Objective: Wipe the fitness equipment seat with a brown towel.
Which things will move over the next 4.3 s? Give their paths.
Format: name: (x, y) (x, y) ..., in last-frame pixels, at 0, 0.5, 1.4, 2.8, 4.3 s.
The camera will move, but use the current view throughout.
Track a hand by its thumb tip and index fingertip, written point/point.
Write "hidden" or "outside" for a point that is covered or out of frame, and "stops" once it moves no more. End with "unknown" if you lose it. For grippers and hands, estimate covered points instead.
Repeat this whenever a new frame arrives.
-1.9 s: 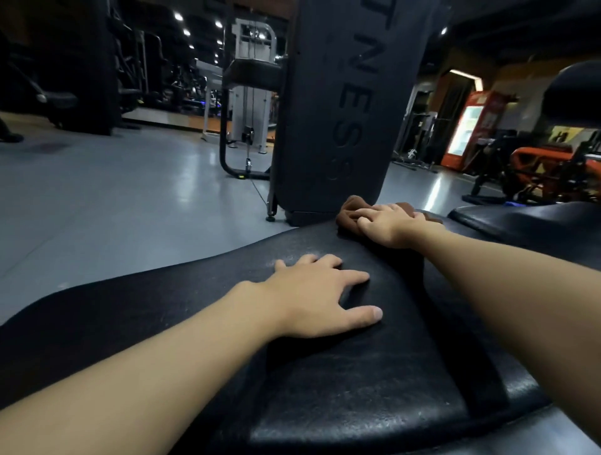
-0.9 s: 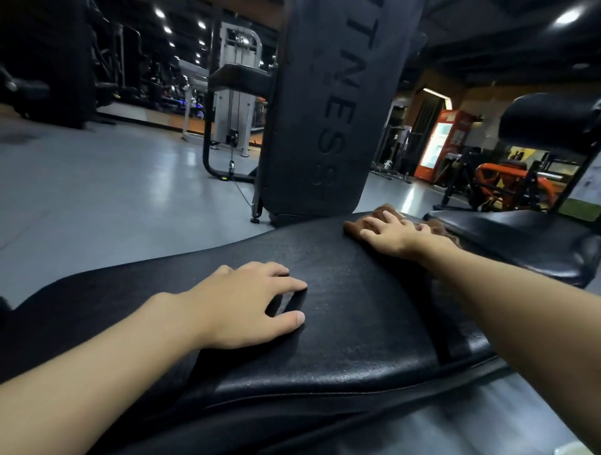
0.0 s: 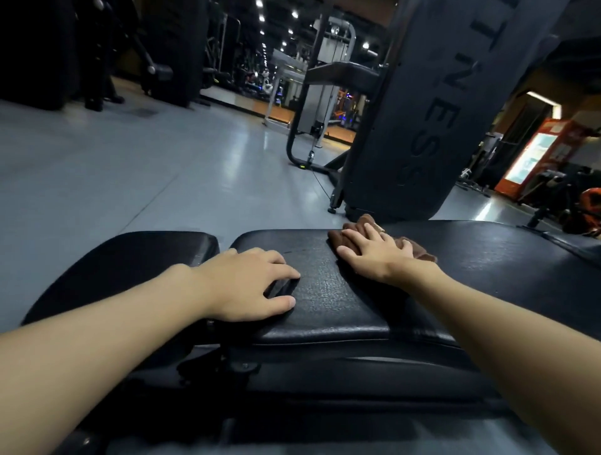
brown towel: (371, 236) (264, 248) (356, 253) (588, 256) (328, 293)
left hand: (297, 299)/(303, 272) (231, 316)/(213, 284) (318, 298)/(309, 270) (497, 320)/(484, 295) (277, 253)/(284, 242)
right hand: (339, 246)/(342, 230) (226, 270)/(223, 248) (336, 269)/(320, 253) (574, 257)/(563, 252) (260, 299)/(258, 274)

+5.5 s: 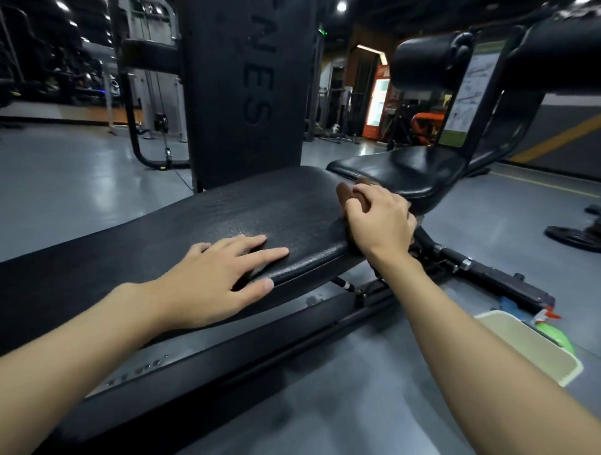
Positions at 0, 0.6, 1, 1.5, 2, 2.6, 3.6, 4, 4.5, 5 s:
brown towel: (355, 195) (272, 244) (9, 346) outside (79, 348) (80, 356) (183, 319) (295, 288) (264, 295) (251, 294)
left hand: (270, 280)/(288, 246) (216, 261)/(233, 225) outside outside (55, 395)/(47, 317) (50, 391)/(59, 315) (169, 352)/(177, 277) (275, 320)/(285, 252) (255, 320)/(266, 252) (267, 290)/(253, 261)
right hand: (354, 195)/(352, 185) (252, 242)/(259, 229) outside outside/(0, 321) (171, 268)/(178, 262) (203, 256)/(208, 256) (301, 228)/(292, 229) (338, 224)/(328, 225) (352, 218)/(333, 219) (233, 328)/(252, 278)

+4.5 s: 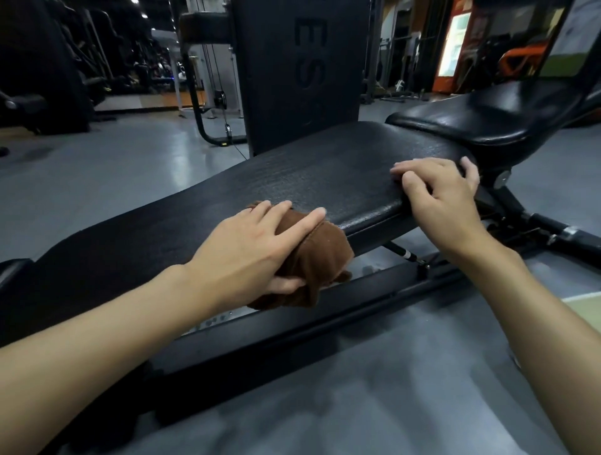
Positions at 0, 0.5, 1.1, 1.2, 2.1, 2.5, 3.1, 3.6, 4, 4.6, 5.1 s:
brown towel: (310, 256) (295, 253) (302, 227) (346, 211) (421, 177) (445, 151) (425, 141) (425, 133) (328, 116) (361, 128) (411, 138)
left hand: (302, 281)/(312, 211) (311, 249)/(299, 221) (211, 223)/(241, 212) (221, 228)/(249, 220) (327, 203)/(333, 198) (377, 171)/(362, 146) (366, 186)/(365, 130) (363, 159)/(356, 125) (317, 161)/(313, 140) (320, 159)/(313, 131) (349, 156)/(342, 123)
right hand: (412, 169)/(389, 173) (277, 286)/(294, 235) (281, 258)/(291, 230) (325, 242)/(334, 216) (385, 185)/(435, 166) (415, 160)/(462, 141) (411, 152)/(438, 135) (415, 120)/(437, 146) (313, 113)/(322, 121) (363, 124)/(376, 120) (413, 136)/(420, 140)

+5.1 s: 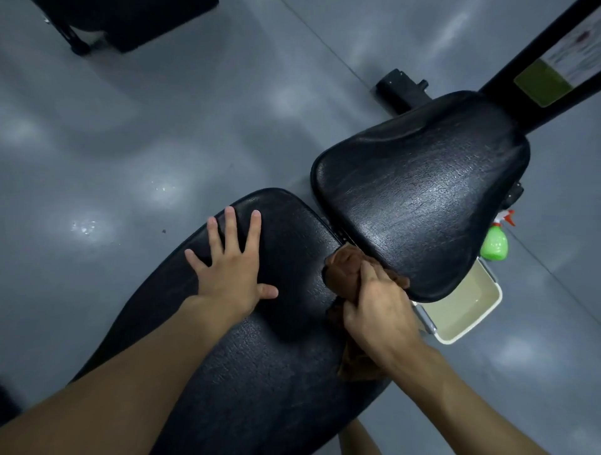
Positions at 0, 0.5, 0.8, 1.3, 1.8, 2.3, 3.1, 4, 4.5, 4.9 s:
brown towel: (349, 286) (331, 264) (256, 214) (235, 211) (202, 268) (177, 298) (141, 360) outside (91, 446) outside
left hand: (278, 290)/(253, 209) (268, 282)/(222, 209) (239, 282)/(180, 234) (224, 286)/(160, 247) (165, 354)/(104, 312) (137, 391)/(78, 349) outside/(10, 428) outside outside outside
right hand: (353, 306)/(358, 278) (327, 287)/(338, 256) (247, 190)/(242, 182) (183, 258)/(199, 233) (150, 282)/(173, 254) (115, 302)/(147, 276) (82, 366)/(109, 326) outside/(28, 420) outside/(33, 412) outside

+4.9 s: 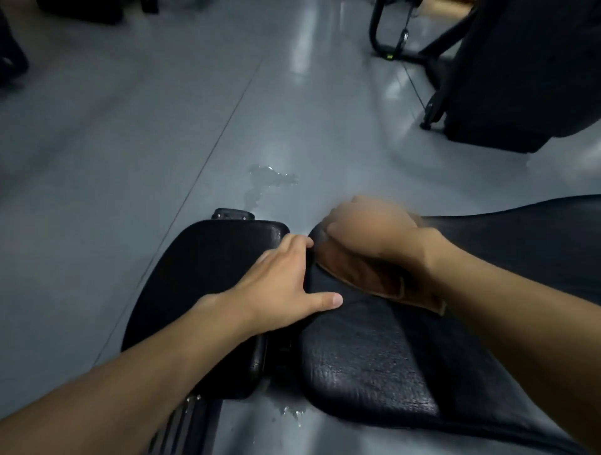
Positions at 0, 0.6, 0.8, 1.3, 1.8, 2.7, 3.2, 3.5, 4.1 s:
brown towel: (366, 267) (325, 333) (319, 321) (288, 418) (257, 368) (235, 286) (233, 266) (235, 236) (181, 312)
left hand: (340, 291)/(314, 237) (258, 286)/(266, 269) (253, 294)/(265, 267) (237, 298)/(260, 273) (162, 296)/(194, 285) (158, 333)/(193, 279) (152, 384)/(177, 284) (150, 387)/(172, 283) (146, 385)/(153, 284)
right hand: (329, 222)/(333, 218) (269, 307)/(294, 303) (269, 296)/(291, 293) outside/(281, 413) (217, 350)/(243, 280) (217, 297)/(227, 256) (227, 277)/(236, 248) (233, 248)/(239, 229) (170, 325)/(174, 291)

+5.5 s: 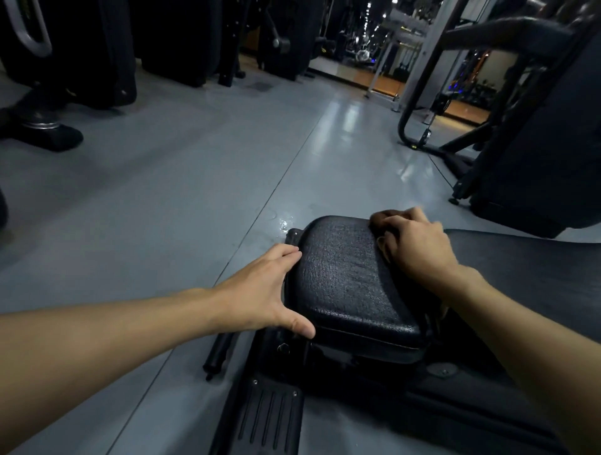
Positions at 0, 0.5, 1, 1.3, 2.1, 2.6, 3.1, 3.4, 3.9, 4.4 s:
brown towel: (390, 230) (393, 247) (396, 277) (418, 291) (413, 288) (399, 241) (386, 247) (374, 241) (359, 238) (345, 223)
left hand: (317, 334)/(302, 247) (327, 337)/(289, 233) (322, 333)/(313, 238) (357, 279)/(361, 261) (372, 247)/(377, 244) (358, 247)/(366, 244) (345, 244)/(349, 242) (338, 254)/(336, 245) (329, 251)/(327, 235) (327, 221)/(339, 206)
right hand: (384, 232)/(381, 222) (383, 253)/(377, 240) (390, 289)/(385, 269) (387, 313)/(409, 270) (401, 313)/(421, 267) (393, 234)/(412, 223) (371, 215)/(376, 218) (352, 208)/(358, 220) (346, 211)/(350, 218) (365, 236)/(375, 218)

